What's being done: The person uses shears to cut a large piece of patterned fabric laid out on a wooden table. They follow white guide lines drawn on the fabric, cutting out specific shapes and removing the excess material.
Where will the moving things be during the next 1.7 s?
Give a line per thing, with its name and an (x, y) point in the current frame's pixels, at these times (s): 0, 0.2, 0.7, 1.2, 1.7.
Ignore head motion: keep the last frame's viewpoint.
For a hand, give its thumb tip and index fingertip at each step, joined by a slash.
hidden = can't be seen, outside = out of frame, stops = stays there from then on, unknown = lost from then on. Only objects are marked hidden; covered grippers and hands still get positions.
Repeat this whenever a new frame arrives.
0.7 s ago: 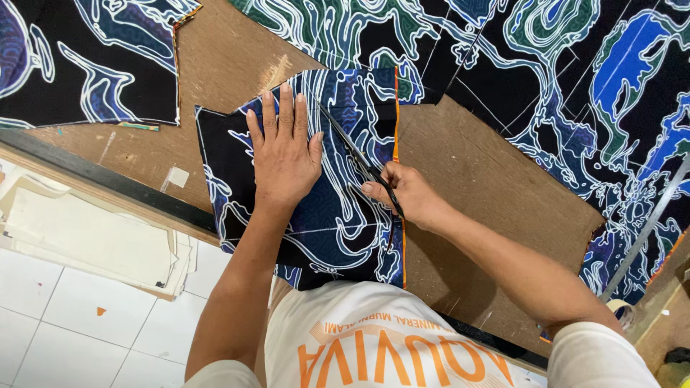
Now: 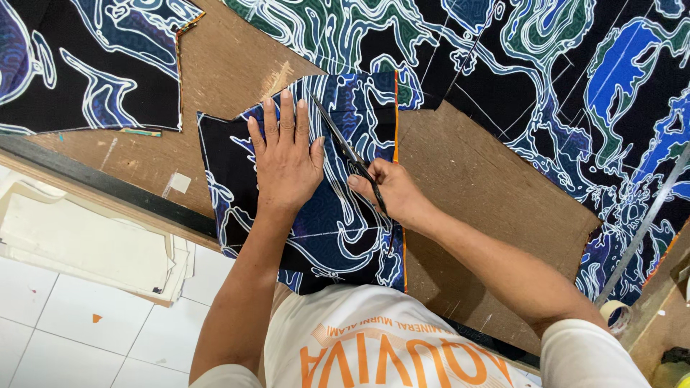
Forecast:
black fabric shears: (353, 157) (342, 146) (412, 185) (465, 219) (430, 210)
navy patterned fabric panel: (300, 209) (300, 209) (320, 211) (445, 303) (445, 303)
patterned fabric scrap with orange edge: (373, 123) (373, 123) (373, 123) (362, 128) (351, 180)
left hand: (320, 139)/(300, 102) (320, 140)/(300, 102) (310, 136)/(286, 97) (383, 229)/(394, 203) (358, 217)/(376, 211)
right hand: (349, 178)/(367, 187) (338, 170)/(359, 178) (408, 205)/(421, 210) (442, 248)/(458, 245) (328, 242)/(377, 201)

